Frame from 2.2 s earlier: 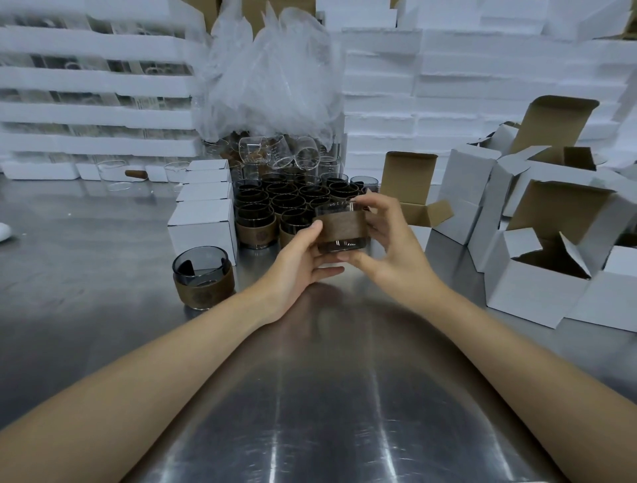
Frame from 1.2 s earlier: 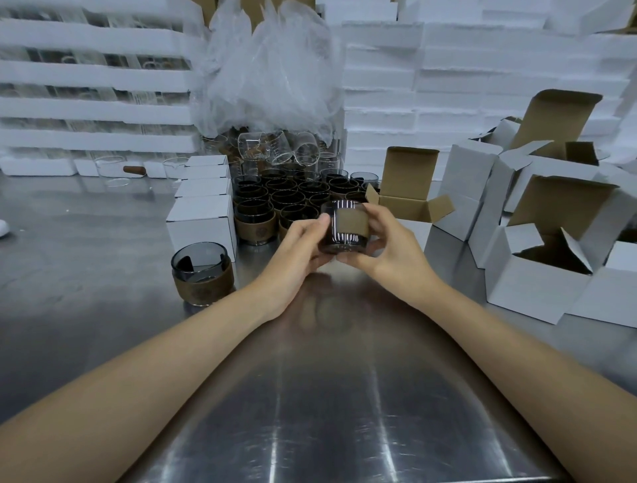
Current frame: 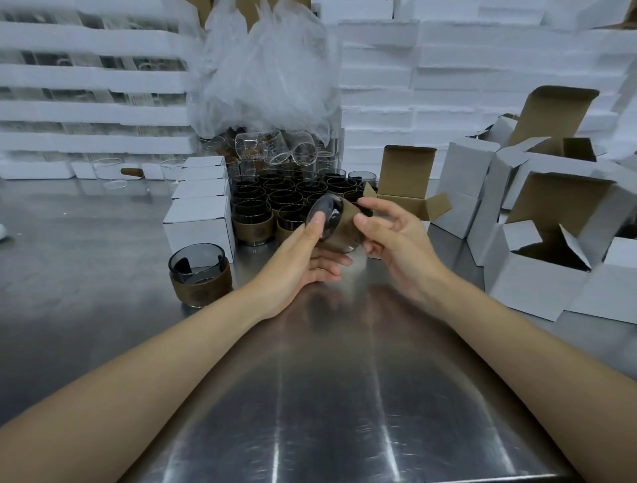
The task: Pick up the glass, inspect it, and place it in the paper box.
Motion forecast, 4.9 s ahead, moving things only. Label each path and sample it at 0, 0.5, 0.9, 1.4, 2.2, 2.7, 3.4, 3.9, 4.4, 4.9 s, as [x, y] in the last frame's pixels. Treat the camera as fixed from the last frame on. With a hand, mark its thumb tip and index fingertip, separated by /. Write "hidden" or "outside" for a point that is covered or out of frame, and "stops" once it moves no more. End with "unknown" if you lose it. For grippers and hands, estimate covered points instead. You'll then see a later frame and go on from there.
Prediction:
smoked glass with brown sleeve: [336, 223] [353, 231] [341, 219] [334, 232] [335, 222] [333, 217] [333, 219] [387, 175] [399, 210] [388, 212]
small white paper box: [403, 215] [403, 215] [403, 215] [403, 215] [403, 215] [403, 215] [403, 215] [403, 215] [403, 215] [390, 226]
left hand: [324, 214]/[346, 231] [331, 233]/[342, 225] [324, 233]/[330, 212] [327, 271]/[327, 211] [341, 233]/[342, 219] [336, 224]/[338, 221] [324, 217]/[337, 220] [332, 225]/[334, 218] [334, 230]/[340, 229] [338, 245]/[338, 228]
right hand: [356, 221]/[353, 203] [372, 197]/[361, 193] [347, 223]/[351, 194] [332, 268]/[340, 192] [350, 220]/[349, 194] [337, 244]/[345, 192] [352, 231]/[345, 195] [398, 185]/[400, 176] [408, 207]/[406, 220] [411, 210]/[439, 173]

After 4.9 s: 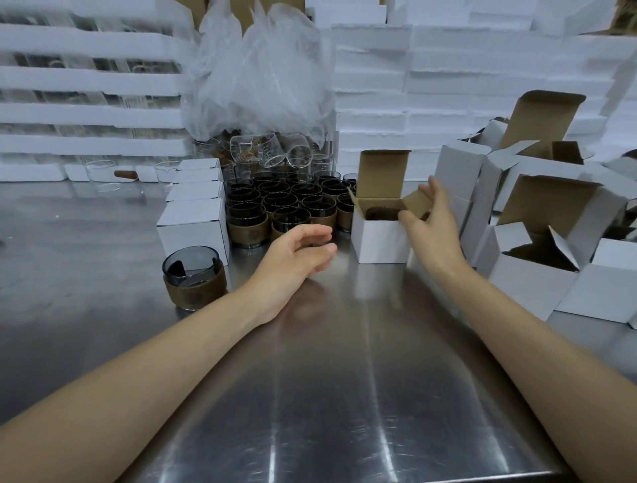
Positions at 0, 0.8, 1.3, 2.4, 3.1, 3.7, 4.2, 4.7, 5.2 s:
small white paper box: [382, 228] [341, 253] [345, 254] [340, 257] [270, 175] [199, 142] [198, 146] [191, 144] [191, 144]
smoked glass with brown sleeve: [195, 278] [195, 278] [195, 278] [195, 278] [195, 278] [259, 269] [264, 267] [361, 245] [376, 228]
left hand: [332, 247]/[333, 230] [322, 231]/[327, 233] [326, 234]/[321, 234] [350, 249]/[334, 218] [294, 156]/[242, 128] [205, 138]/[183, 118] [188, 135]/[186, 98] [313, 233]/[334, 217] [331, 255]/[356, 249]
right hand: [404, 212]/[431, 175] [354, 227]/[351, 196] [380, 199]/[374, 192] [355, 221]/[337, 231] [227, 295]/[224, 249] [250, 291]/[261, 269] [256, 285]/[259, 265] [347, 241]/[354, 228] [460, 219]/[461, 198]

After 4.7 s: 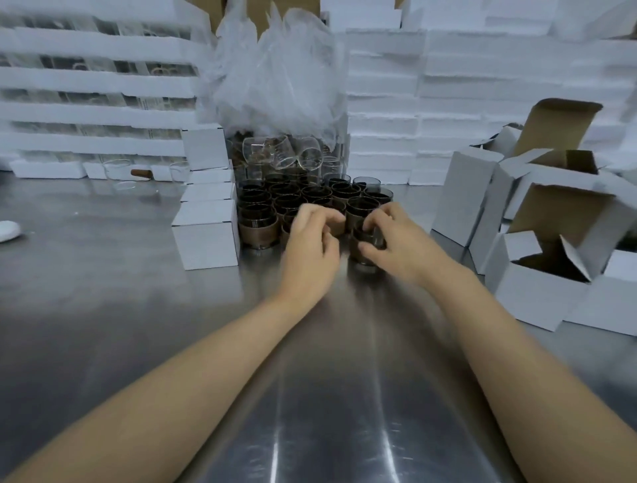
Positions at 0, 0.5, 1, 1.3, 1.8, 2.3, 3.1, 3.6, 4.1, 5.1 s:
smoked glass with brown sleeve: [369, 249] [384, 233] [384, 233] hidden hidden hidden [400, 236] [406, 185] [368, 202] [337, 205]
small white paper box: [538, 278] [548, 267] [493, 259] [413, 260] [368, 246] [360, 248] [363, 242] [353, 231] [357, 240] [357, 240]
left hand: [322, 236]/[343, 221] [340, 258]/[364, 253] [353, 253]/[368, 246] [379, 271]/[348, 199] [358, 239]/[332, 197] [348, 220]/[327, 195] [350, 224]/[334, 208] [343, 224]/[340, 207] [374, 241]/[341, 174] [352, 223]/[328, 185]
right hand: [355, 245]/[362, 232] [470, 226]/[471, 205] [454, 237]/[433, 220] [373, 244]/[342, 220] [377, 211]/[361, 212] [389, 202]/[375, 206] [396, 236]/[406, 223] [417, 176]/[421, 181] [385, 186]/[370, 180] [339, 233]/[341, 170]

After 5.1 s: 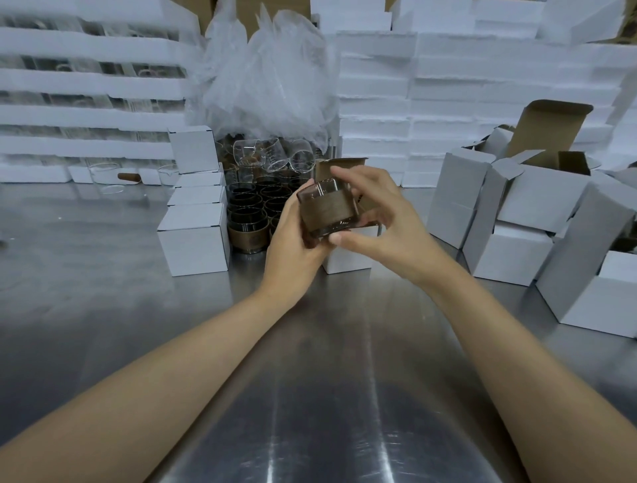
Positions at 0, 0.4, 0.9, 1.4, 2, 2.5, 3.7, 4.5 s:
smoked glass with brown sleeve: [328, 208] [333, 201] [346, 210] [356, 215] [342, 202] [340, 201] [344, 206] [352, 198]
left hand: [345, 227]/[319, 187] [350, 223]/[320, 184] [350, 237]/[325, 183] [354, 247]/[332, 186] [338, 229]/[315, 171] [337, 233]/[315, 177] [328, 232]/[314, 168] [344, 222]/[319, 170]
right hand: [331, 237]/[332, 171] [339, 232]/[348, 169] [356, 235]/[353, 183] [346, 243]/[352, 200] [343, 229]/[364, 182] [348, 228]/[353, 176] [344, 242]/[342, 185] [345, 225]/[366, 169]

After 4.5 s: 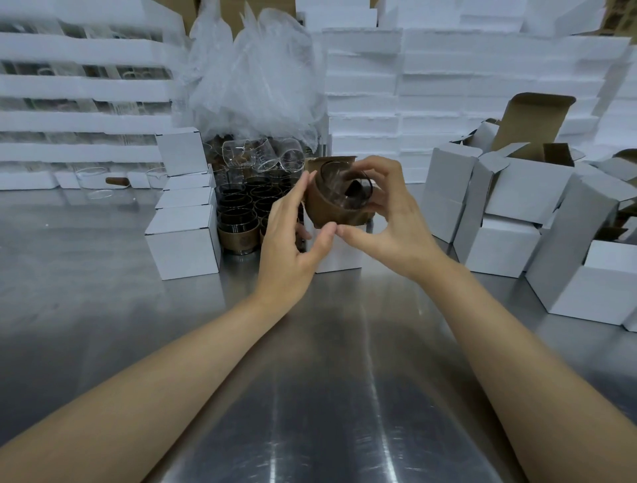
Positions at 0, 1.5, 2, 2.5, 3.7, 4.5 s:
smoked glass with brown sleeve: [338, 195] [341, 215] [345, 225] hidden hidden hidden
small white paper box: [339, 242] [343, 243] [345, 242] [345, 242] [338, 242] [182, 175]
left hand: [332, 220]/[305, 169] [323, 227]/[322, 219] [334, 234]/[335, 217] [327, 231]/[323, 217] [339, 239]/[322, 220] [192, 154]/[154, 133]
right hand: [333, 223]/[353, 166] [353, 224]/[348, 213] [357, 212]/[370, 171] [349, 227]/[336, 208] [339, 244]/[340, 221] [347, 224]/[340, 251]

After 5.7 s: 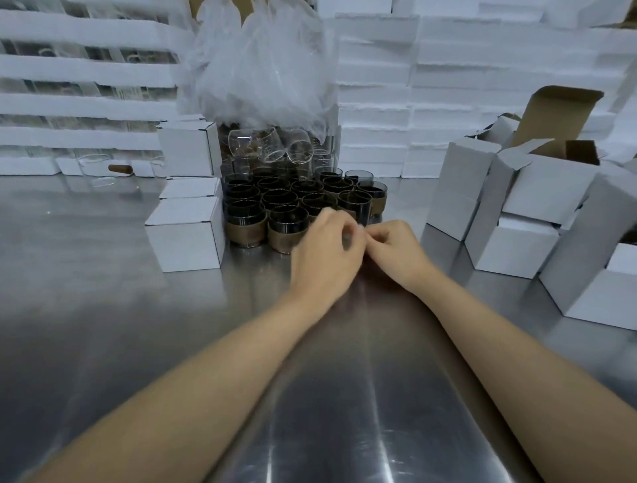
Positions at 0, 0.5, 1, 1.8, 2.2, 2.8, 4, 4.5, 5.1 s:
small white paper box: [549, 181] [549, 181] [559, 181] [359, 177] [357, 229] [368, 236] [379, 233] [389, 226] [385, 227]
smoked glass with brown sleeve: [287, 229] [287, 229] [287, 229] [287, 229] [287, 229] [287, 229] [296, 227] [327, 235] [334, 238]
left hand: [360, 221]/[360, 228] [344, 232]/[346, 244] [346, 233]/[348, 244] [374, 239]/[312, 173] [368, 242]/[324, 176] [372, 247]/[355, 197] [318, 232]/[324, 196] [347, 244]/[342, 190] [349, 244]/[315, 207]
right hand: [355, 231]/[357, 257] [444, 206]/[448, 196] [511, 170]/[556, 133] [354, 206]/[341, 189] [401, 206]/[391, 214] [380, 186]/[376, 201] [413, 209]/[413, 233] [418, 204]/[417, 202] [409, 192]/[411, 179]

